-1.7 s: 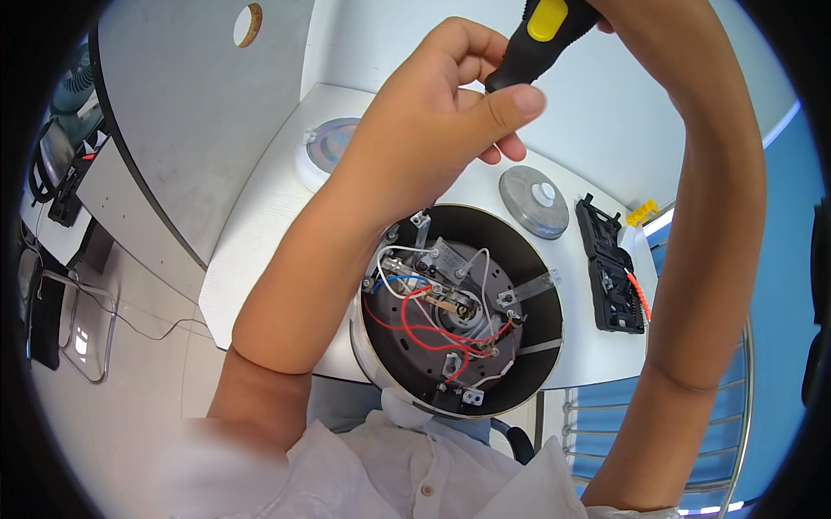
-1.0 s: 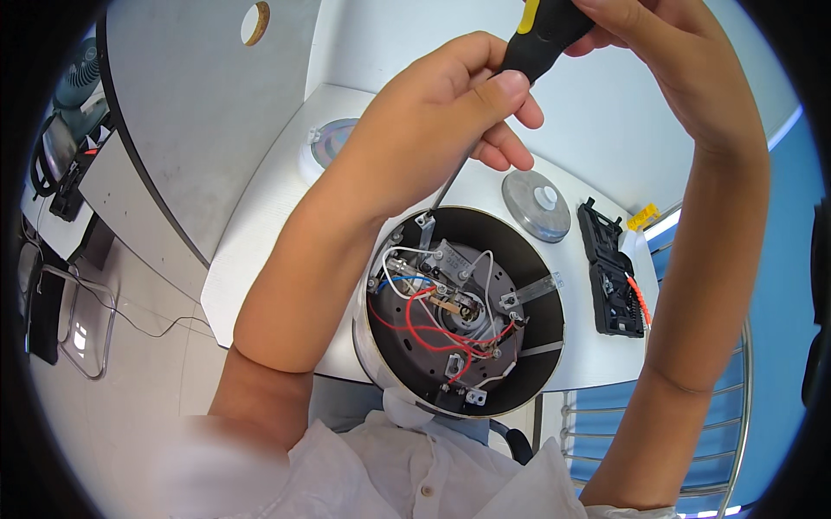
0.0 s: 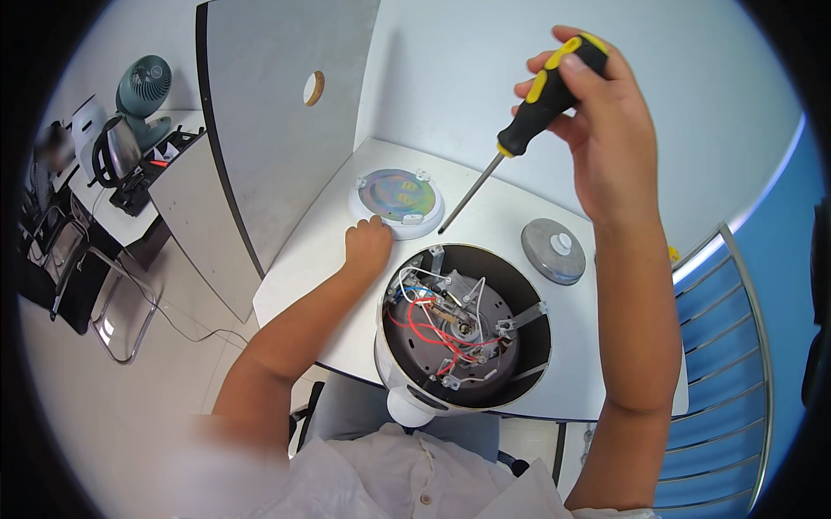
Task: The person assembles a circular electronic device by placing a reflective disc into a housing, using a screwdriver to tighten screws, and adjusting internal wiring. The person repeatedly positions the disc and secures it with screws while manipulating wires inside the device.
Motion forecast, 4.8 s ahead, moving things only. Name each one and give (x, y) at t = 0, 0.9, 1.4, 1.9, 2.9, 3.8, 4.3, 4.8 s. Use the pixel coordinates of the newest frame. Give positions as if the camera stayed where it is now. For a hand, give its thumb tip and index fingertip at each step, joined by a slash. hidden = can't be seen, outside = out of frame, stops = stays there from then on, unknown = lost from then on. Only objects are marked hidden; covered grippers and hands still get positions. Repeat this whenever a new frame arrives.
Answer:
black and yellow screwdriver: (514, 138) (658, 312) (680, 335) (692, 320) (634, 257) (629, 245) (633, 251) (636, 244)
small metal screw: hidden (456, 325) (497, 334) (539, 297) (553, 309) stops
left hand: (387, 241)/(380, 239) (456, 340)/(452, 314) (493, 351)/(490, 325) (534, 315)/(537, 281) (311, 197)/(312, 188) stops
right hand: (575, 59)/(553, 40) (760, 321)/(763, 273) (767, 361)/(777, 308) (773, 358)/(792, 298) (710, 209)/(686, 158) (696, 184)/(667, 135) (702, 184)/(691, 145) (713, 182)/(696, 135)

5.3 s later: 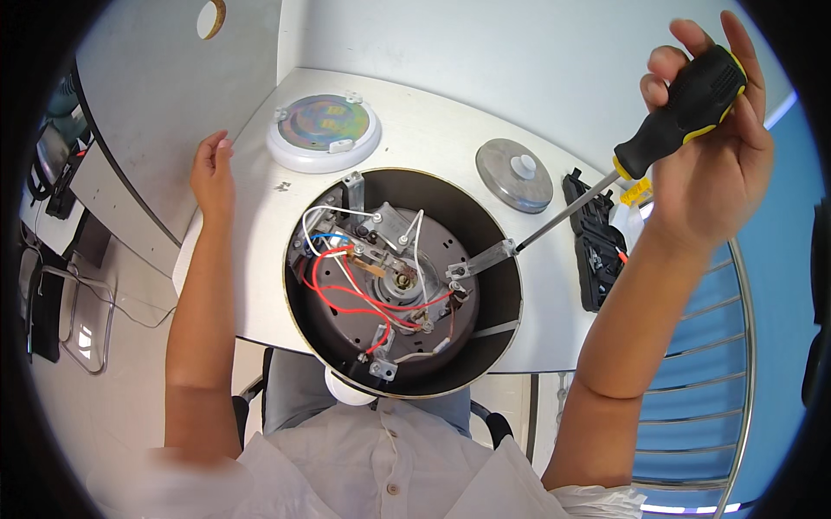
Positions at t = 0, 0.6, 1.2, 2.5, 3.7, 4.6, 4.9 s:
black and yellow screwdriver: (631, 158) (633, 159) (641, 166) stops
right hand: (754, 94)/(714, 11) (747, 86)/(714, 22) (741, 101)/(713, 42) (750, 126)/(736, 64) (751, 121)/(720, 64) (745, 118)/(717, 55) (752, 130)/(722, 52)

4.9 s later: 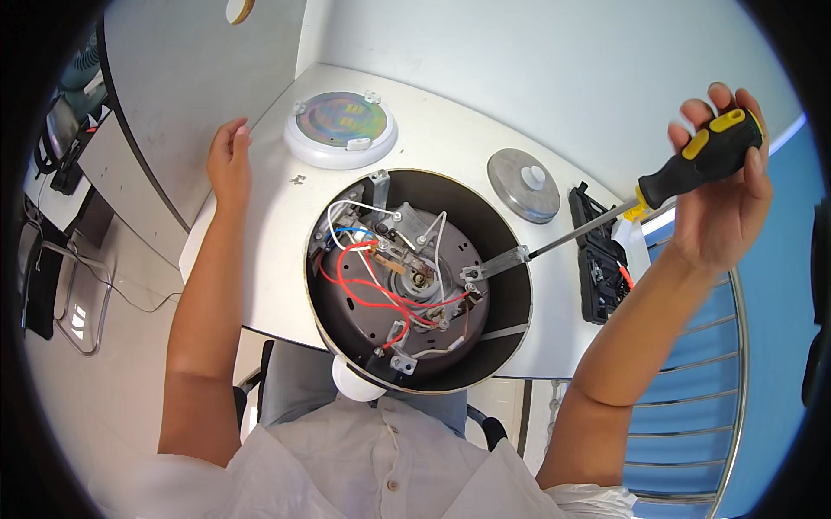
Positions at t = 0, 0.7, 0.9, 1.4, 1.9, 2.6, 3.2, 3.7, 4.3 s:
right hand: (753, 159)/(733, 85) (754, 159)/(742, 98) (744, 146)/(731, 103) (754, 164)/(734, 95) (762, 169)/(736, 87) (759, 169)/(740, 101) (768, 176)/(755, 94) (761, 190)/(758, 106) (755, 164)/(719, 107)

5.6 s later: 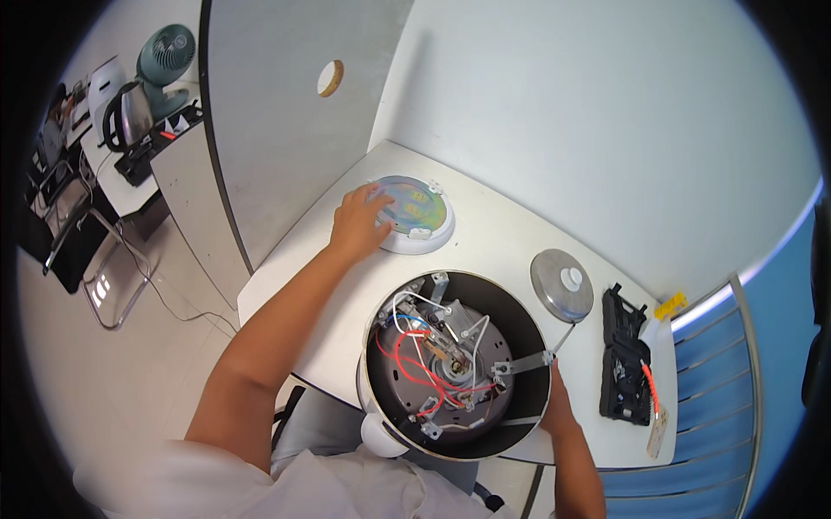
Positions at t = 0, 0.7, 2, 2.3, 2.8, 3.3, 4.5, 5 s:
black and yellow screwdriver: (554, 353) hidden (545, 352) (557, 349) (653, 273) (516, 244) (528, 250) (510, 251)
small metal screw: hidden hidden (357, 253) (360, 259) (379, 246) (409, 227) (413, 238) (418, 233)
left hand: (384, 224)/(385, 200) (361, 254)/(366, 251) (355, 251)/(357, 248) (357, 253)/(358, 251) (408, 225)/(408, 233) (405, 213)/(411, 229) (412, 221)/(414, 240) (414, 219)/(413, 235)
right hand: (520, 394)/(519, 372) (488, 279)/(481, 264) (548, 382)/(533, 364) (543, 379)/(538, 363) (687, 321)/(703, 290) (573, 274)/(608, 226) (585, 272)/(610, 231) (556, 280)/(601, 240)

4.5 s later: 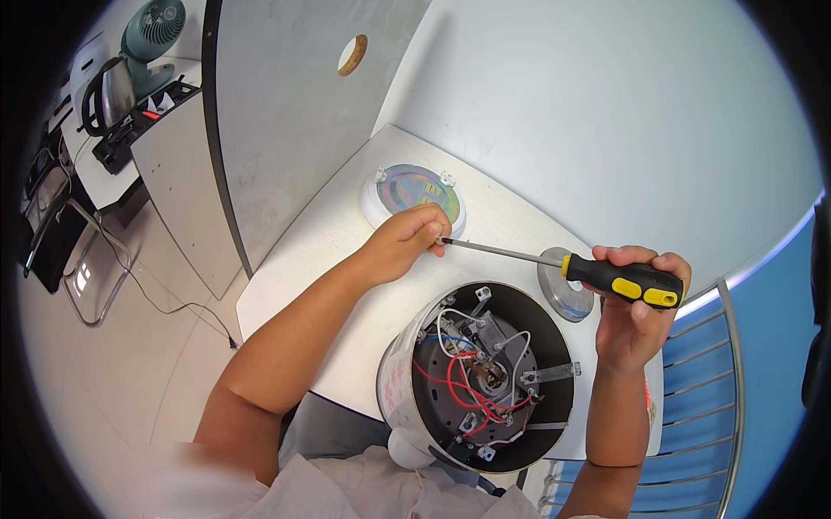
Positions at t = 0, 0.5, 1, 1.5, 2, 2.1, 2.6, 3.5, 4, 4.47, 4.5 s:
black and yellow screwdriver: (576, 269) (563, 270) (607, 239) (512, 260) (507, 263) (514, 263) (627, 331) (587, 456) (572, 475) (594, 471) (598, 470)
iridescent metal disc with white feet: (417, 195) (417, 195) (417, 195) (419, 198) (425, 199) (432, 193) (527, 200) (496, 345) (482, 352) (504, 365) (503, 364)
white plastic base ring: (414, 204) (414, 204) (414, 204) (416, 207) (421, 209) (428, 203) (516, 219) (491, 358) (474, 360) (500, 376) (499, 376)
left hand: (443, 223)/(441, 241) (442, 219)/(439, 235) (387, 205)/(369, 185) (388, 221)/(353, 195) (394, 240)/(364, 190) (400, 236)/(369, 185) (478, 279)/(418, 167) (411, 429)/(402, 286) unknown
right hand: (639, 300)/(657, 259) (617, 309)/(650, 268) (614, 218)/(634, 178) (487, 243)/(479, 216) (485, 243)/(474, 219) (494, 241)/(482, 215) (621, 308)/(601, 254) (573, 473)/(575, 414) (555, 486)/(565, 433) (556, 485)/(582, 434) (557, 485)/(585, 434)

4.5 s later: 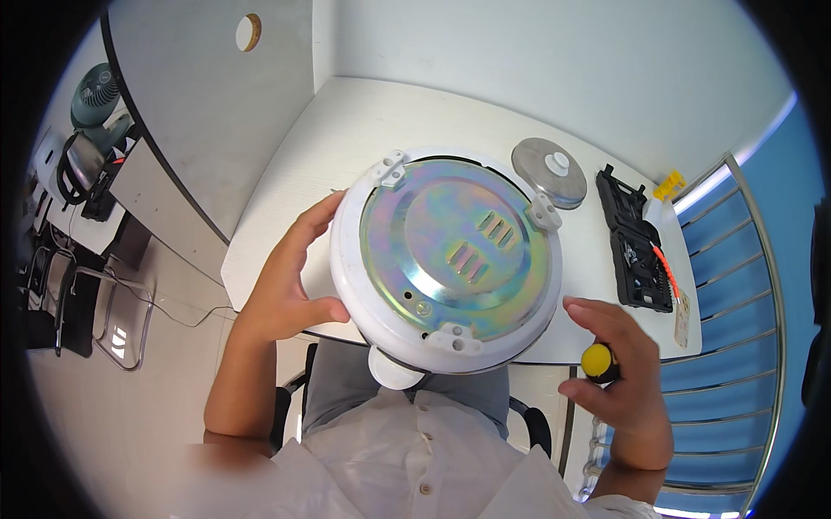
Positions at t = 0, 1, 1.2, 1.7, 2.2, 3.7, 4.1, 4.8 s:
black and yellow screwdriver: (599, 365) (529, 341) (538, 372) (661, 310) (703, 305) (695, 306) (687, 299) (683, 311)
iridescent metal disc with white feet: (456, 249) (449, 229) (451, 231) (588, 177) (664, 212) (655, 225) (642, 212) (640, 232)
white plastic base ring: (445, 259) (423, 261) (423, 259) (444, 249) (446, 252) (452, 260) (491, 245) (466, 255)
left hand: (352, 322)/(341, 195) (394, 344)/(338, 183) (394, 340)/(336, 187) (407, 366)/(407, 271) (402, 367)/(395, 332) (421, 379)/(394, 346) (528, 330)/(560, 226) (515, 297)/(540, 209)
right hand: (554, 390)/(569, 315) (505, 367)/(493, 311) (509, 367)/(507, 331) (612, 314)/(626, 271) (669, 310)/(682, 280) (659, 302)/(677, 286) (652, 303)/(669, 281) (653, 317)/(668, 294)

